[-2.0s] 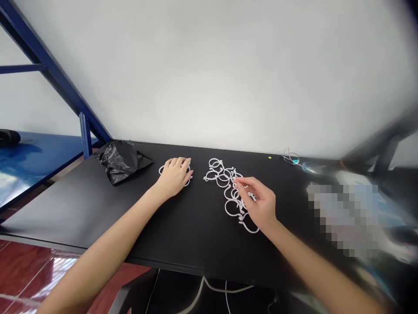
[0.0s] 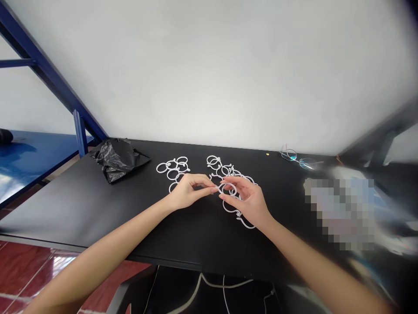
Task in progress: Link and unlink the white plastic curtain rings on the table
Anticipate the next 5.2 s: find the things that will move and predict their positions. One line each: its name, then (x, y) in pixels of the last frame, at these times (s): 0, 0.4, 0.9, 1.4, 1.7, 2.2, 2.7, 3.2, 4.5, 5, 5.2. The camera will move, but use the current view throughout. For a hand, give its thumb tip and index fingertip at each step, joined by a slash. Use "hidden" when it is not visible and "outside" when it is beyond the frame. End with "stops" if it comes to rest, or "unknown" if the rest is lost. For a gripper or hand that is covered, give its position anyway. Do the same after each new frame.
white plastic curtain ring: (227, 190) (219, 183) (172, 170) hidden hidden hidden hidden hidden hidden hidden hidden
white plastic curtain ring: hidden hidden (213, 190) (214, 183) (213, 184) (218, 190) (197, 171) (187, 173) stops
left hand: (217, 190)/(218, 192) (208, 181)/(208, 183) (179, 174)/(172, 178) (216, 191)/(218, 180) (219, 188)/(223, 183) (221, 197)/(226, 187) (202, 177)/(205, 164) (185, 169)/(185, 168) (220, 191)/(222, 181) (221, 201)/(224, 188) (220, 198)/(222, 185)
right hand: (222, 196)/(224, 180) (222, 197)/(225, 173) (217, 201)/(208, 189) (222, 193)/(220, 196) (220, 197)/(220, 194) (222, 192)/(218, 191) (222, 191)/(218, 178) (221, 194)/(217, 194) (222, 194)/(222, 192) stops

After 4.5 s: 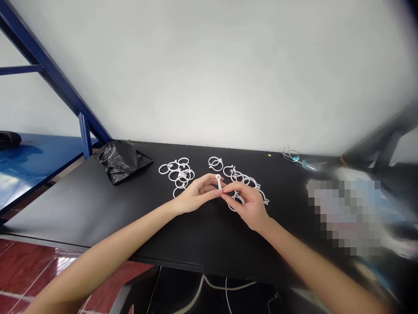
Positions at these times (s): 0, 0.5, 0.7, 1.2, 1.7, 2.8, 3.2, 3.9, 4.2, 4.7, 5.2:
white plastic curtain ring: (219, 184) (217, 193) (217, 191) (212, 191) (193, 180) (199, 176) (199, 176) (199, 176) hidden hidden hidden
white plastic curtain ring: hidden hidden hidden hidden (226, 190) (220, 191) (218, 194) (218, 195) (208, 185) (193, 176) hidden
left hand: (222, 192)/(224, 182) (222, 202)/(225, 189) (222, 199)/(224, 186) (218, 198)/(222, 188) (196, 181)/(200, 177) (221, 200)/(228, 188) (221, 202)/(227, 193) (222, 203)/(227, 193) (213, 190)/(218, 181) (197, 180)/(197, 176) (216, 171)/(218, 159)
right hand: (224, 195)/(224, 193) (224, 192)/(224, 189) (224, 192)/(224, 191) (223, 195)/(221, 193) (225, 195)/(222, 197) (225, 194)/(223, 189) (225, 195)/(221, 195) (225, 195)/(221, 198) (226, 191)/(223, 183) (227, 191)/(224, 187) (233, 187)/(231, 186)

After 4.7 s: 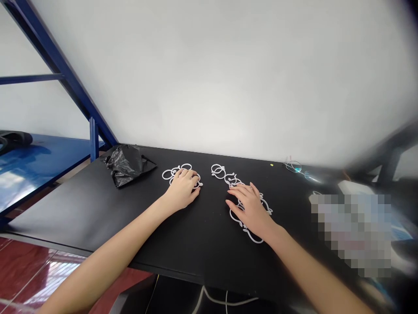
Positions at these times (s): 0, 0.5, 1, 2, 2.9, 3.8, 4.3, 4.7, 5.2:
white plastic curtain ring: (216, 168) (220, 171) (228, 189) (236, 191) (236, 197) hidden hidden hidden hidden
white plastic curtain ring: hidden hidden hidden hidden hidden (226, 195) (228, 199) (229, 186) (233, 197)
left hand: (199, 187)/(200, 183) (218, 179)/(220, 167) (221, 188)/(224, 189) (236, 193)/(234, 186) (236, 189)/(234, 199) (191, 176)/(189, 179) (211, 183)/(208, 179) (235, 189)/(237, 181) (240, 209)/(244, 187)
right hand: (229, 200)/(227, 195) (236, 195)/(233, 195) (238, 194)/(236, 195) (233, 202)/(230, 185) (231, 208)/(227, 193) (226, 209)/(223, 203) (226, 206)/(227, 208) (235, 197)/(233, 200) (241, 202)/(238, 193)

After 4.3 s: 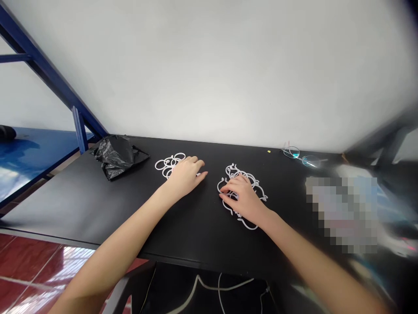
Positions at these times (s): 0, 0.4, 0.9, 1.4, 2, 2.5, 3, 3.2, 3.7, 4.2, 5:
white plastic curtain ring: (223, 187) (223, 174) (226, 185) hidden hidden hidden hidden hidden hidden hidden hidden
white plastic curtain ring: hidden hidden hidden hidden (232, 171) (235, 169) (240, 165) (228, 184) (220, 196) (220, 191) hidden
left hand: (206, 171)/(203, 168) (229, 177)/(231, 169) (233, 197)/(238, 174) (221, 222)/(223, 211) (196, 163)/(193, 167) (215, 174)/(214, 179) (225, 181)/(228, 165) (230, 189)/(234, 176) (217, 192)/(217, 196) (219, 189)/(217, 194) (212, 175)/(206, 177)
right hand: (221, 193)/(221, 196) (229, 185)/(227, 188) (235, 190)/(231, 181) (220, 218)/(214, 218) (243, 168)/(242, 167) (237, 167)/(235, 166) (249, 167)/(249, 165) (231, 186)/(229, 183) (222, 201)/(217, 198) (223, 197)/(217, 196) (222, 172)/(225, 169)

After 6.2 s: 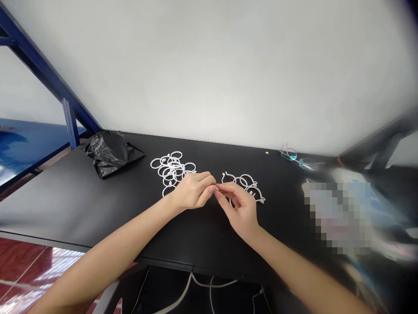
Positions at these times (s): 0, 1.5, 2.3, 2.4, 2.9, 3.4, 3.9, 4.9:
white plastic curtain ring: (216, 187) hidden (200, 177) (200, 177) (200, 177) (200, 177) hidden hidden
white plastic curtain ring: (229, 180) (228, 181) (214, 188) (212, 187) (220, 188) (222, 192) (202, 177) hidden
left hand: (215, 186)/(213, 191) (215, 179)/(213, 173) (214, 167)/(226, 193) (210, 167)/(219, 192) (219, 181)/(212, 200) (222, 184)/(209, 203) (207, 173)/(196, 175) (220, 183)/(219, 183)
right hand: (217, 195)/(215, 190) (224, 187)/(225, 183) (213, 194)/(215, 186) (214, 196)/(216, 187) (222, 190)/(228, 206) (223, 192)/(224, 208) (245, 172)/(248, 173) (242, 176)/(244, 175)

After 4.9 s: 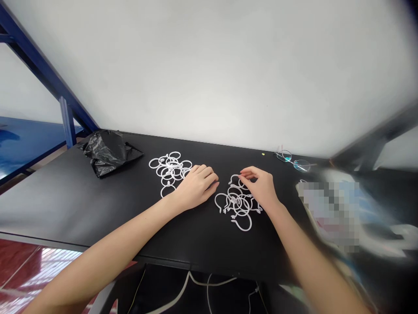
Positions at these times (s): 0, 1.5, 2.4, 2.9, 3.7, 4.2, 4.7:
white plastic curtain ring: (237, 181) (212, 182) hidden hidden hidden hidden hidden
white plastic curtain ring: hidden hidden (240, 178) (220, 178) (220, 188) (199, 175) hidden
white plastic curtain ring: hidden hidden hidden hidden hidden (235, 193) (236, 180)
left hand: (218, 183)/(217, 182) (224, 186)/(215, 183) (222, 185)/(221, 170) (225, 185)/(213, 186) (220, 180)/(216, 196) (206, 175)/(200, 171) (208, 173)/(207, 167)
right hand: (240, 176)/(241, 175) (240, 170)/(235, 169) (240, 174)/(243, 168) (230, 177)/(228, 178) (224, 184)/(222, 188) (236, 188)/(230, 184) (243, 176)/(236, 174)

